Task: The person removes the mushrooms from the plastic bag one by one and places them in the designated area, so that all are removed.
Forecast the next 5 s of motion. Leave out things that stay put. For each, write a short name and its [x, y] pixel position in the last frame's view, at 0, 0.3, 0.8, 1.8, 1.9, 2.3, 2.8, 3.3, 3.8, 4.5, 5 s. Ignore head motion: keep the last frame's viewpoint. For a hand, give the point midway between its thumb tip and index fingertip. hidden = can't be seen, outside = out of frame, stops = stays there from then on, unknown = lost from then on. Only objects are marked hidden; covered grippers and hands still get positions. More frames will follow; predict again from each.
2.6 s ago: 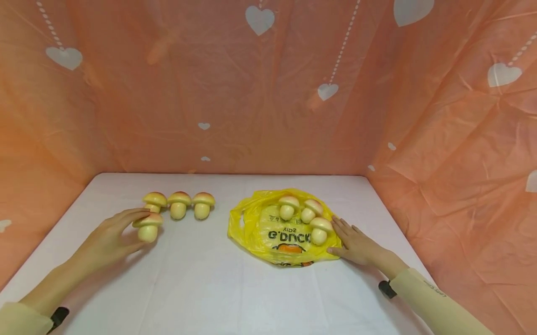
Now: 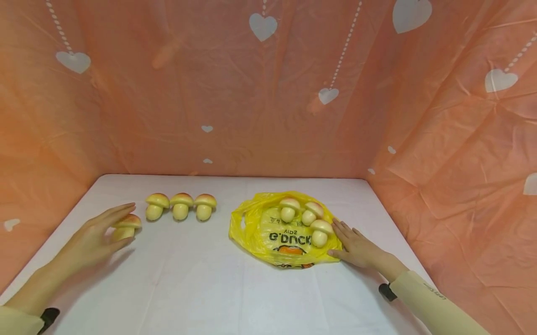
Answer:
cream mushroom with reddish cap: [289, 209] [289, 209] [289, 209] [289, 209] [289, 209] [289, 209] [289, 209] [290, 210] [291, 209] [296, 207] [294, 197]
left hand: [129, 224] [149, 213] [192, 196] [262, 194] [266, 195] [280, 197] [290, 203] [291, 210] [291, 209] [295, 207] [292, 197]

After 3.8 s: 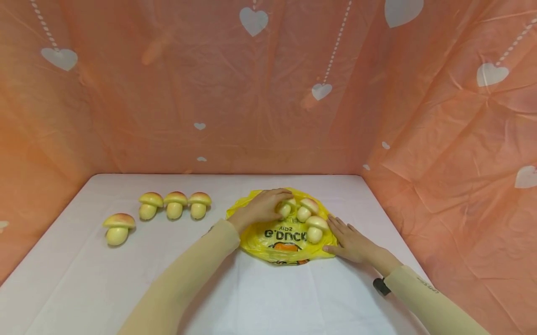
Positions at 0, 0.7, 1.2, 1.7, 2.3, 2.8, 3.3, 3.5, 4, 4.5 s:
cream mushroom with reddish cap: [286, 207] [291, 204] [288, 194] [269, 187] [237, 191] [207, 200] [181, 213] [170, 217] [150, 223] [149, 227]
left hand: [287, 207] [290, 204] [287, 194] [267, 188] [235, 194] [205, 203] [177, 215] [166, 219] [147, 225] [145, 230]

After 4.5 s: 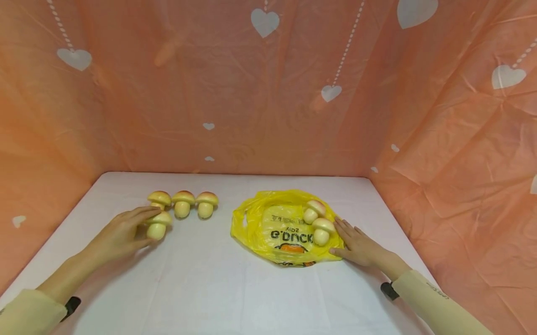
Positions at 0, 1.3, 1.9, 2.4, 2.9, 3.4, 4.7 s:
left hand: [154, 228] [155, 229] [163, 221] [194, 203] [238, 199] [277, 202] [321, 229]

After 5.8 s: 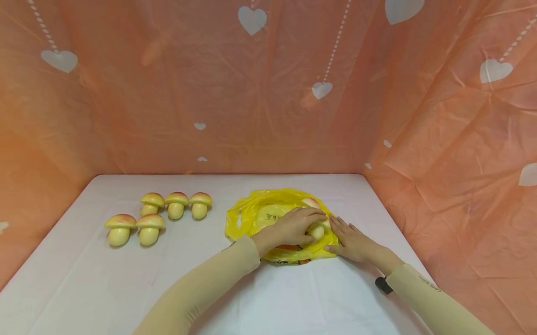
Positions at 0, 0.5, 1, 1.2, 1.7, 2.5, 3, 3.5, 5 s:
cream mushroom with reddish cap: [318, 228] [320, 226] [322, 219] [318, 213] [299, 202] [263, 193] [236, 193] [216, 198] [182, 229]
left hand: [319, 229] [320, 228] [322, 221] [317, 214] [297, 204] [259, 195] [234, 194] [213, 201] [180, 229]

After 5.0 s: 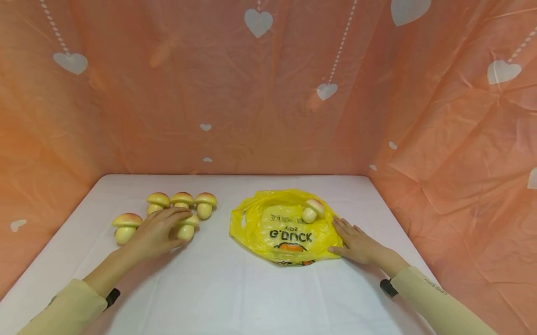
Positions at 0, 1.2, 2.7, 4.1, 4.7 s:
left hand: [185, 228] [183, 230] [253, 205] [310, 206] [313, 211]

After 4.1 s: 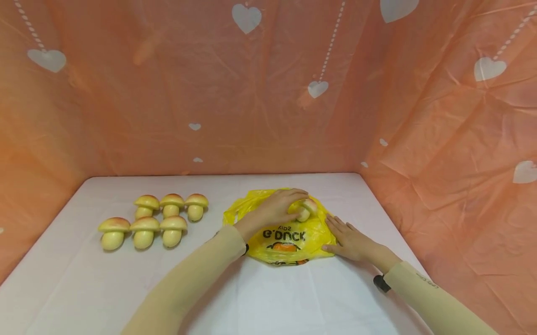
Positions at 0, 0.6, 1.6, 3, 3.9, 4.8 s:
cream mushroom with reddish cap: [305, 209] [307, 210] [306, 210] [284, 202] [246, 208] [213, 221]
left hand: [303, 205] [306, 210] [306, 209] [283, 202] [244, 207] [210, 220]

